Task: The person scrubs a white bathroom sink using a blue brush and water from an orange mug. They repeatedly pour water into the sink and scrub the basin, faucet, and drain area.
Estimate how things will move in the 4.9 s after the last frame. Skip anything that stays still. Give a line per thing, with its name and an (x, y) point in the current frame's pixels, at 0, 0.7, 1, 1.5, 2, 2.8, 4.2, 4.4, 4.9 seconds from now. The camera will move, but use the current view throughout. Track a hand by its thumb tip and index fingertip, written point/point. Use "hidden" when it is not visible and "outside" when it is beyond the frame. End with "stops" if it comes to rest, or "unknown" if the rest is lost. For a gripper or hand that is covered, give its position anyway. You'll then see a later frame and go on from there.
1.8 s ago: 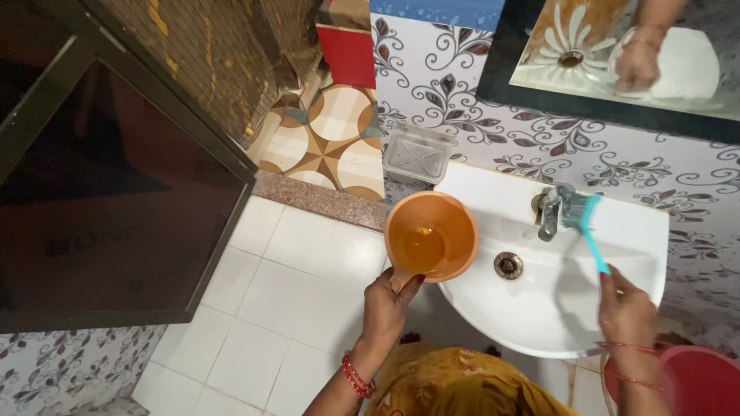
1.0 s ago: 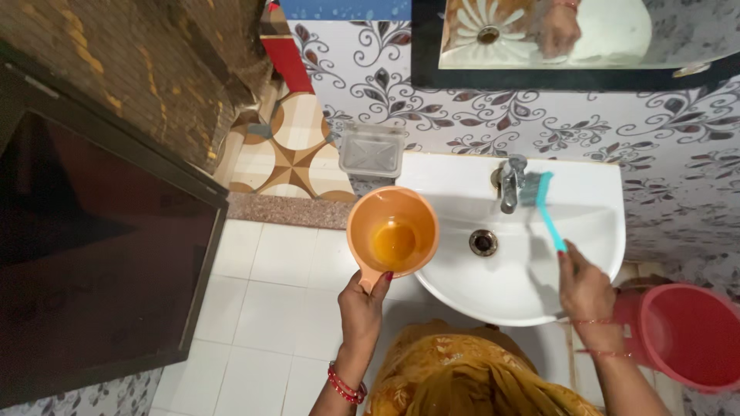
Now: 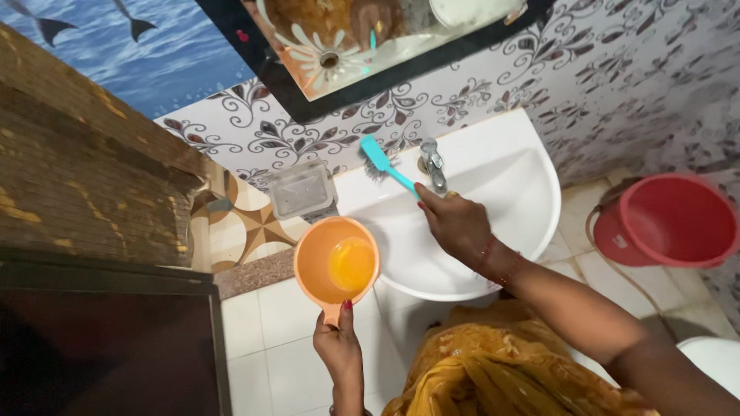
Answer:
blue scrub brush: (388, 169) (382, 210) (371, 203) (391, 192) (398, 194) (380, 199) (441, 200) (403, 206) (423, 206)
right hand: (426, 209)/(421, 189) (417, 242)/(405, 222) (407, 231)/(395, 213) (420, 221)/(415, 208) (427, 223)/(423, 213) (408, 231)/(405, 218) (479, 242)/(467, 215) (447, 236)/(435, 218) (467, 221)/(448, 212)

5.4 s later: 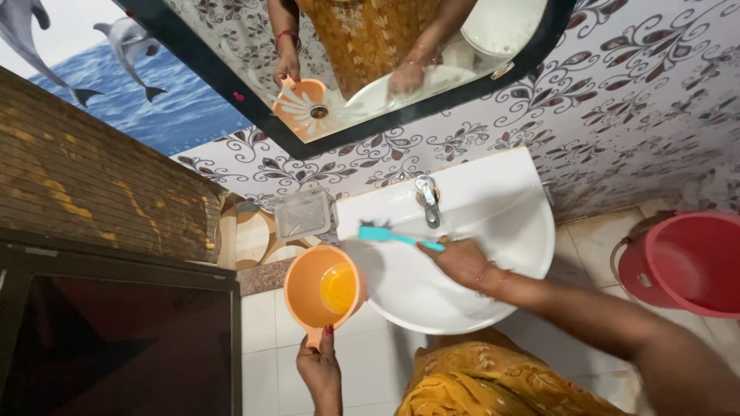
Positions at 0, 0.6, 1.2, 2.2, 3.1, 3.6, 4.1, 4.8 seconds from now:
blue scrub brush: (393, 237) (445, 223) (469, 215) (477, 215) (463, 223) (460, 225) (458, 225) (527, 203)
right hand: (431, 257)/(422, 251) (498, 242)/(477, 225) (520, 227)/(497, 215) (533, 238)/(516, 218) (490, 275)/(490, 252) (487, 274)/(489, 254) (475, 277)/(479, 256) (537, 244)/(543, 226)

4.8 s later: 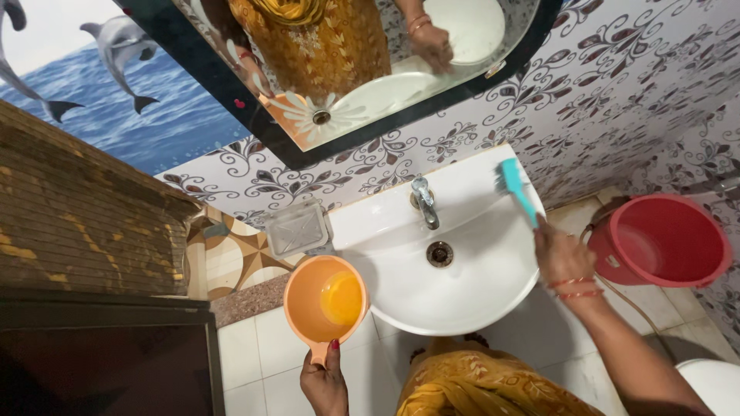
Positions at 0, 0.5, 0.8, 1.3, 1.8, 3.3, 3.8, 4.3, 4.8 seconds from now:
blue scrub brush: (519, 195) (523, 174) (458, 201) (458, 199) (455, 203) (455, 222) (459, 223) (460, 223) (464, 219)
right hand: (534, 233)/(536, 216) (535, 204)/(535, 193) (480, 229)/(481, 218) (482, 229)/(481, 218) (483, 233)/(482, 226) (490, 258)/(486, 243) stops

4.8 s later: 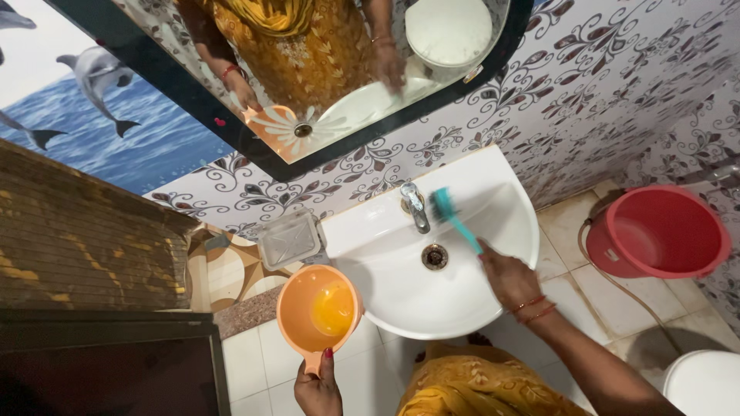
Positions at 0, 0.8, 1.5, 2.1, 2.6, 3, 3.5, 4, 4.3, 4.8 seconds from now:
blue scrub brush: (454, 222) (503, 198) (499, 200) (463, 211) (467, 186) (500, 175) (500, 176) (500, 176) (441, 215) (442, 219)
right hand: (483, 257)/(480, 240) (523, 234)/(521, 220) (516, 234)/(517, 219) (486, 244)/(485, 228) (487, 212)/(487, 210) (514, 205)/(514, 198) (518, 206)/(517, 210) (529, 204)/(525, 195) (471, 246)/(466, 233) (467, 251)/(464, 236)

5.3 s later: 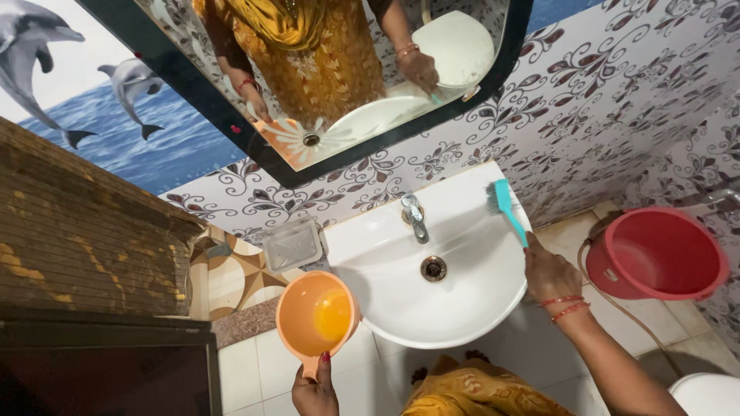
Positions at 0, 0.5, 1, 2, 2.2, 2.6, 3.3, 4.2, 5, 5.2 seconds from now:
blue scrub brush: (508, 213) (513, 210) (509, 224) (464, 220) (473, 217) (458, 227) (403, 253) (443, 248) (473, 238) (511, 213)
right hand: (522, 251)/(522, 234) (525, 252)/(529, 234) (554, 256)/(542, 238) (494, 212)/(483, 209) (504, 215)/(494, 210) (494, 227)/(486, 220) (442, 259)/(436, 250) (472, 250)/(468, 243) (506, 242)/(500, 235) (554, 229)/(554, 226)

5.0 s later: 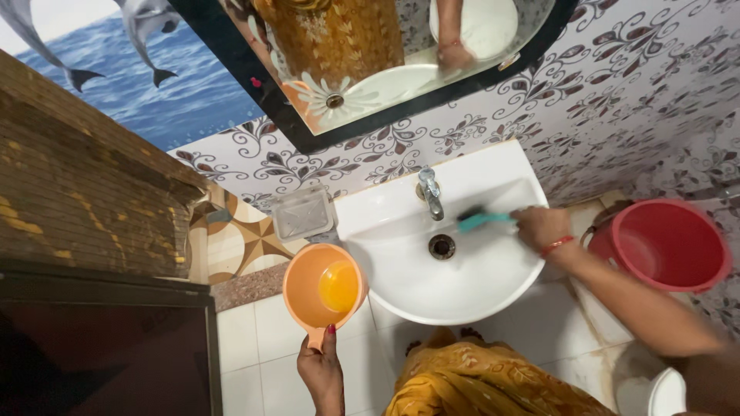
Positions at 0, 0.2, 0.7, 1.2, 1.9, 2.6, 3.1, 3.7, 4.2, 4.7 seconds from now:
blue scrub brush: (486, 218) (528, 196) (523, 196) (479, 224) (391, 266) (430, 299) (444, 299) (491, 258) (483, 247) (505, 225)
right hand: (520, 224)/(513, 217) (571, 215)/(571, 211) (557, 209)/(561, 210) (506, 230)/(503, 222) (419, 284)/(421, 276) (460, 312)/(465, 304) (473, 311)/(476, 303) (517, 282)/(515, 269) (511, 267)/(508, 261) (531, 252)/(531, 244)

